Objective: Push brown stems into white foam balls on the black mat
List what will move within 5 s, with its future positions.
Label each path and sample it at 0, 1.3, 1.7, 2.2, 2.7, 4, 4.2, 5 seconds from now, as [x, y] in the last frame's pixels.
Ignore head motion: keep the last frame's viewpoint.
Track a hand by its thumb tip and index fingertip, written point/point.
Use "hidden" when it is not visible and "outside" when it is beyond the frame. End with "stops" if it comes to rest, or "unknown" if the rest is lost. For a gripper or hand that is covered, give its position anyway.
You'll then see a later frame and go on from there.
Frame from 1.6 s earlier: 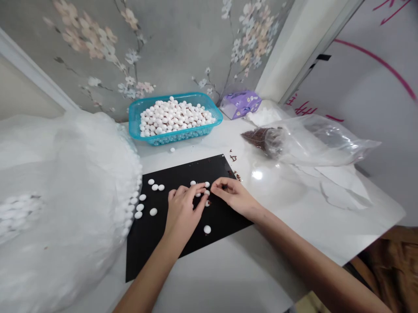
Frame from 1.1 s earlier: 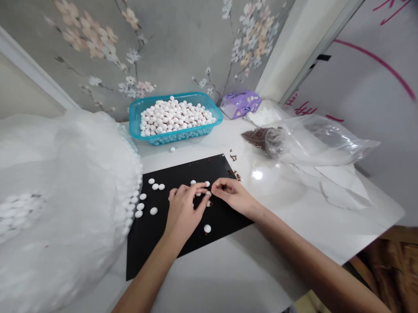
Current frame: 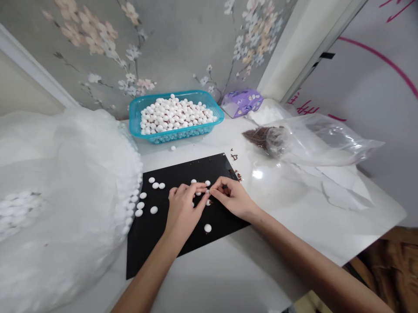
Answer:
white foam ball: [161, 185] [161, 185] [161, 187] [203, 170] [207, 193] [206, 193] [206, 193] hidden
left hand: [206, 194]/[207, 188] [207, 195]/[207, 186] [205, 196]/[203, 194] [202, 195]/[203, 189] [206, 196]/[208, 194] [204, 195]/[206, 195] stops
right hand: [210, 190]/[215, 194] [203, 167]/[204, 166] [160, 189]/[163, 184] [205, 172]/[204, 172] [234, 176]/[234, 174] [217, 187]/[213, 187] [214, 190]/[210, 188] [214, 194]/[207, 193]

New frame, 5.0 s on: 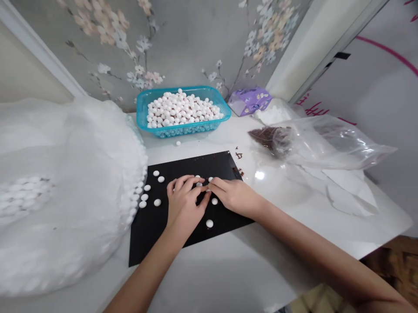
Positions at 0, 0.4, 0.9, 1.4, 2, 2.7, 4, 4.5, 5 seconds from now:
right hand: [217, 190]/[209, 189] [217, 189]/[209, 189] [216, 190]/[210, 189] [217, 191]/[210, 188] [217, 191]/[210, 190] [217, 191]/[209, 189] [218, 181]/[216, 182] [216, 186]/[210, 183] [216, 180]/[213, 179]

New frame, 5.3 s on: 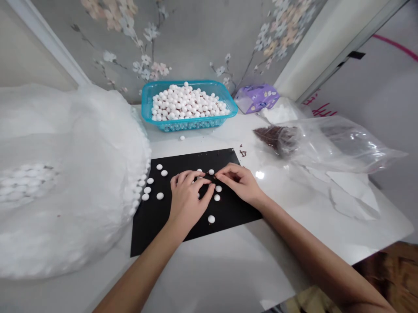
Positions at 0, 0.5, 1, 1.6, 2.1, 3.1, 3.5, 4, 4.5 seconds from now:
left hand: [212, 185]/[211, 185] [211, 184]/[211, 185] [208, 185]/[209, 189] [210, 187]/[211, 186] [209, 193]/[216, 191] [207, 184]/[206, 186] stops
right hand: [219, 176]/[217, 178] [216, 181]/[216, 183] [215, 182]/[217, 185] [218, 182]/[221, 189] [222, 180]/[223, 188] [223, 185]/[211, 177] [218, 187]/[209, 184] [218, 185]/[213, 187] [222, 179]/[218, 181]

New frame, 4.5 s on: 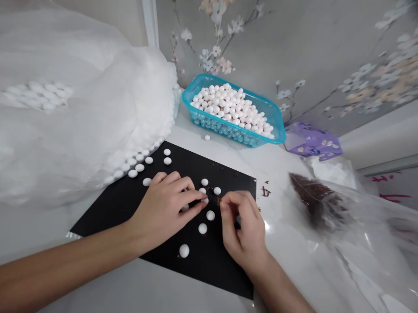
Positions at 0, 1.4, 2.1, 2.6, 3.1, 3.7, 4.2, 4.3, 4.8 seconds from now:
small brown stem: [219, 203] [210, 203] [216, 199] hidden hidden [213, 199] hidden hidden hidden
left hand: [203, 201]/[204, 199] [205, 204]/[205, 208] [206, 207]/[210, 201] [205, 205]/[205, 207] [205, 205]/[205, 208] [202, 200]/[206, 197] [206, 206]/[203, 204] [206, 207]/[203, 203] [203, 205]/[198, 203]
right hand: [227, 206]/[221, 206] [218, 208]/[210, 207] [222, 203]/[218, 202] [221, 201]/[214, 200] [219, 205]/[212, 203] [221, 202]/[215, 201] [217, 207]/[208, 202] stops

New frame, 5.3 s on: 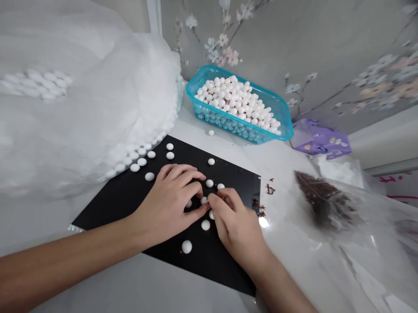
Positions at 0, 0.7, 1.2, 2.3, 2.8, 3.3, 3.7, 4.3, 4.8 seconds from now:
left hand: [206, 201]/[199, 201] [205, 200]/[209, 199] [208, 200]/[211, 200] [207, 202]/[208, 203] [207, 202]/[207, 204] [208, 204]/[208, 204] stops
right hand: [219, 206]/[206, 201] [220, 205]/[215, 207] [226, 202]/[224, 207] [221, 205]/[210, 202] [218, 206]/[206, 204] [217, 206]/[211, 207] [218, 207]/[208, 208] [219, 209]/[203, 207] [218, 208]/[208, 212]

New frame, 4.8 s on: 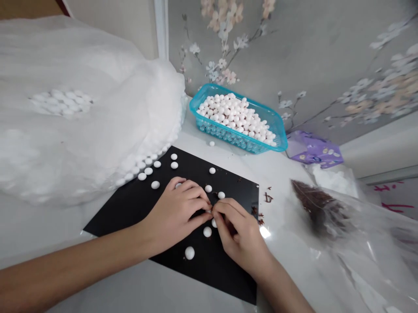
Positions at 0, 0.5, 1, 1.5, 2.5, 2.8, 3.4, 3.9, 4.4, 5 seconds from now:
right hand: [220, 215]/[211, 218] [219, 217]/[213, 214] [219, 219]/[214, 221] [220, 220]/[215, 225] [220, 226]/[220, 238] [222, 212]/[214, 218] [218, 222]/[213, 227] [228, 216]/[215, 213] [211, 225]/[208, 228] [258, 202]/[240, 209]

